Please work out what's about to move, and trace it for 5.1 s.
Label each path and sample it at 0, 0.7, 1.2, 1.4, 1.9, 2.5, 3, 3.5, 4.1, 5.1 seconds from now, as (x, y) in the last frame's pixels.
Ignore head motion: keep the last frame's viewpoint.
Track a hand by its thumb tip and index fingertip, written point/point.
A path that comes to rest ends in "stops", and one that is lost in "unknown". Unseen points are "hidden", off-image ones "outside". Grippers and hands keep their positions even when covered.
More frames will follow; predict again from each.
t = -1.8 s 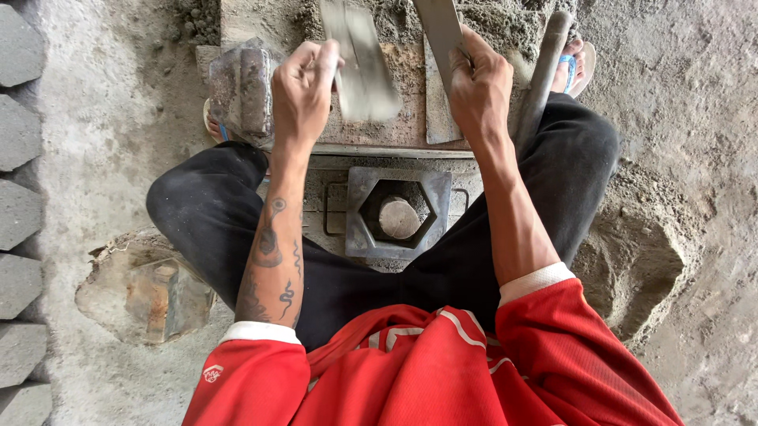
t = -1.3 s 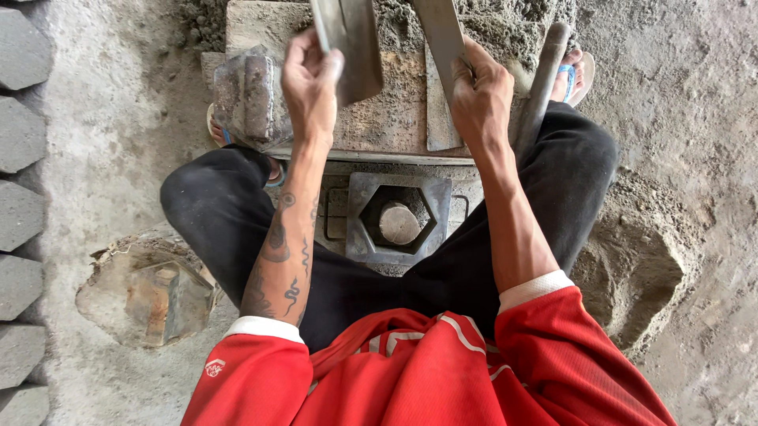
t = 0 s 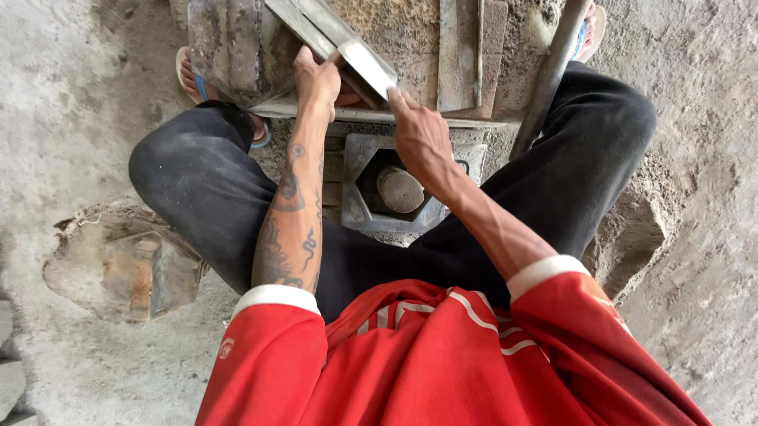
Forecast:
bent metal mold plate: (332, 43) (335, 45) (338, 38) (352, 53) (351, 57) (352, 63) (351, 63) (351, 64) (351, 67) (352, 71)
flat rectangular metal plate: (349, 57) (365, 55) (413, 51) (418, 59) (431, 58) (500, 18) (392, 72) (472, 34) (387, 68) (390, 65)
left hand: (325, 71)/(326, 62) (339, 51)/(327, 58) (327, 52)/(325, 45) (342, 67)/(342, 63) (338, 70)/(331, 64) (332, 74)/(336, 71) (336, 76)/(334, 72) (333, 75)/(333, 70) (340, 72)/(334, 73) (339, 79)/(333, 77)
right hand: (408, 107)/(396, 87) (412, 99)/(401, 89) (436, 91)/(427, 95) (436, 97)/(428, 100) (415, 122)/(419, 112) (478, 78)/(458, 79) (413, 130)/(411, 136) (469, 73)/(476, 106) (408, 126)/(405, 134) (409, 132)/(413, 108)

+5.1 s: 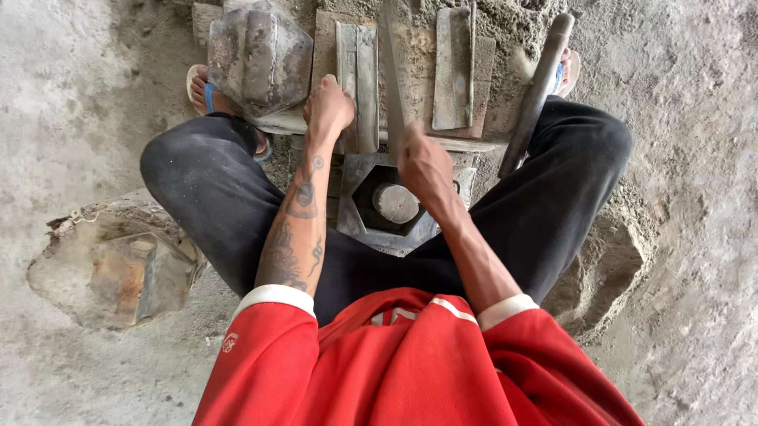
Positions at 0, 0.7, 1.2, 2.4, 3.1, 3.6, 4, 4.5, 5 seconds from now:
bent metal mold plate: (358, 88) (359, 89) (359, 89) (357, 79) (364, 64) (364, 67) (364, 68) (365, 66) (367, 76)
flat rectangular metal plate: (394, 80) (392, 98) (424, 83) (436, 85) (447, 114) (415, 71) (425, 73) (418, 75) (421, 94)
left hand: (346, 94)/(340, 93) (352, 93)/(343, 94) (345, 91)/(340, 95) (339, 80)/(337, 81) (359, 101)/(332, 46) (359, 104)/(330, 44) (360, 103)/(333, 46) (356, 104)/(331, 45) (365, 91)/(332, 64)
right hand: (410, 140)/(414, 120) (405, 151)/(405, 161) (417, 153)/(417, 159) (434, 143)/(435, 147) (415, 150)/(413, 157) (418, 118)/(419, 132) (421, 114)/(420, 120) (425, 116)/(422, 129) (424, 129)/(424, 144)

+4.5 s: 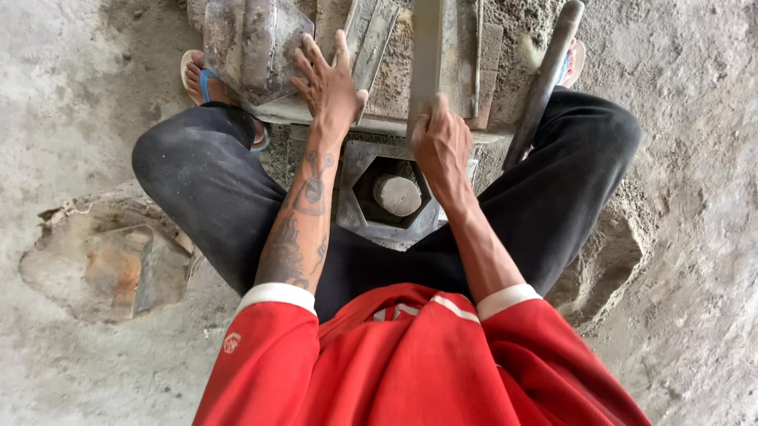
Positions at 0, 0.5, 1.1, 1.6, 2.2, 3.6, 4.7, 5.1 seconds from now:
bent metal mold plate: (368, 52) (371, 62) (367, 57) (352, 64) (351, 63) (364, 55) stops
flat rectangular metal plate: (426, 62) (428, 82) (433, 82) (385, 46) (376, 37) (425, 77) (398, 74) (387, 70)
left hand: (359, 92)/(334, 29) (368, 78)/(334, 50) (366, 55)/(353, 53) (362, 85)/(340, 82) (356, 85)/(340, 78) (352, 78)/(343, 80) stops
right hand: (433, 104)/(429, 119) (430, 119)/(430, 134) (434, 119)/(432, 133) (410, 87)/(399, 98) (401, 70)/(394, 80) (425, 145)/(419, 152) (408, 123)/(409, 122) (411, 139)/(411, 138)

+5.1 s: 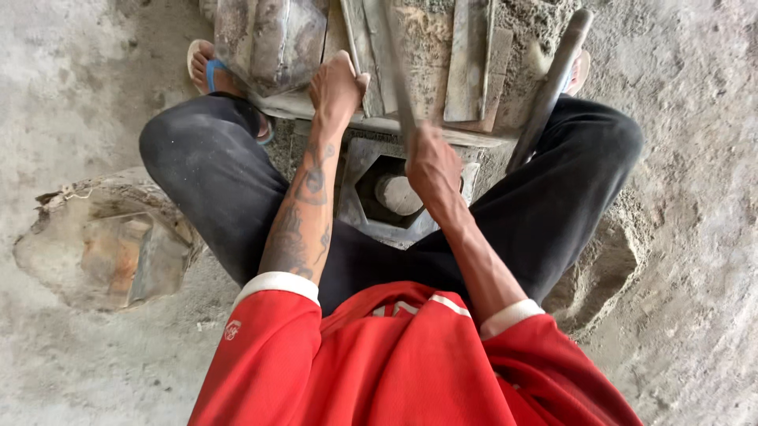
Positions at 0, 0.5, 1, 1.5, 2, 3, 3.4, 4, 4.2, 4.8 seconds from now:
bent metal mold plate: (372, 52) (374, 58) (374, 57) (374, 60) (375, 52) (377, 51) (382, 54) (379, 12) (358, 14) (367, 41)
flat rectangular metal plate: (398, 69) (417, 67) (405, 68) (451, 71) (439, 64) (405, 73) (422, 66) (436, 65) (449, 73) (407, 56)
left hand: (359, 78)/(352, 76) (359, 77)/(349, 81) (361, 76)/(352, 76) (360, 73)/(352, 78) (353, 72)/(346, 69) (360, 75)/(347, 62) (356, 77)/(353, 73) (371, 37)/(364, 27) (356, 28)/(340, 8) (348, 84)/(332, 56)
right hand: (419, 139)/(419, 138) (426, 118)/(428, 129) (417, 131)/(420, 140) (454, 112)/(457, 128) (438, 117)/(430, 124) (426, 127)/(421, 146) (434, 124)/(432, 137) (442, 119)/(438, 134) (452, 117)/(446, 123) (420, 116)/(420, 113)

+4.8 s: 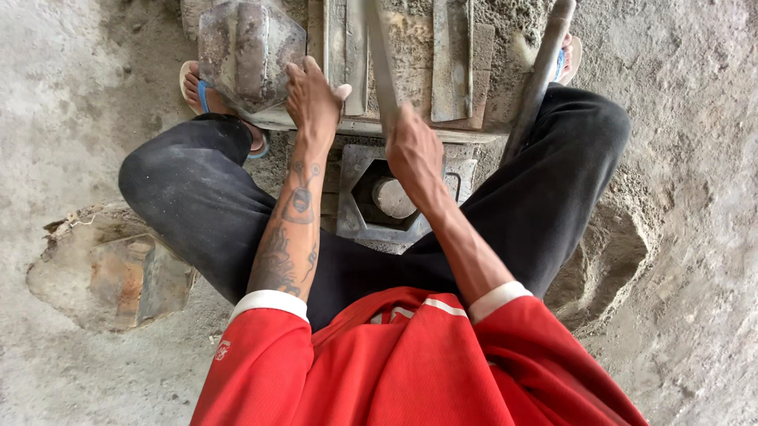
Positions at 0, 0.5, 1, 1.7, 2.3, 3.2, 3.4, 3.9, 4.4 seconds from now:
flat rectangular metal plate: (383, 65) (382, 65) (380, 72) (432, 71) (429, 44) (372, 82) (409, 87) (369, 87) (379, 89)
left hand: (332, 96)/(313, 70) (335, 90)/(319, 81) (321, 87)/(315, 74) (313, 111)/(312, 109) (347, 128)/(338, 135) (328, 113)/(332, 107) (338, 104)/(330, 111) (326, 112)/(337, 110) (325, 104)/(326, 111)
right hand: (401, 123)/(401, 120) (402, 112)/(397, 119) (394, 127)/(399, 137) (463, 87)/(464, 113) (449, 30)/(447, 37) (388, 151)/(393, 169) (397, 153)/(398, 164) (386, 161)/(388, 163) (383, 161)/(388, 169)

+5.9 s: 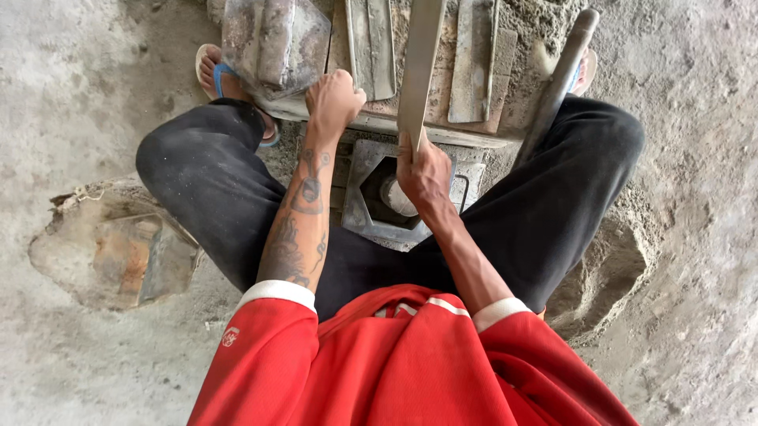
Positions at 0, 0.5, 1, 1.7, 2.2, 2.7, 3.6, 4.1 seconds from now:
bent metal mold plate: (371, 41) (369, 37) (373, 37) (372, 35) (373, 34) (370, 28) (368, 46) (381, 69)
flat rectangular metal plate: (419, 71) (394, 65) (398, 65) (405, 54) (410, 26) (390, 26) (444, 70) (472, 72)
left hand: (350, 93)/(350, 98) (348, 95)/(355, 92) (355, 95)/(347, 105) (359, 95)/(349, 103) (350, 95)/(347, 97) (361, 96)/(350, 99) (341, 113)/(342, 127) (355, 73)/(351, 59)
right hand: (405, 137)/(410, 131) (403, 139)/(406, 119) (408, 145)/(407, 150) (403, 120)/(409, 137) (411, 66)/(409, 69) (399, 83)/(400, 95) (448, 117)/(438, 132) (459, 122)/(454, 104)

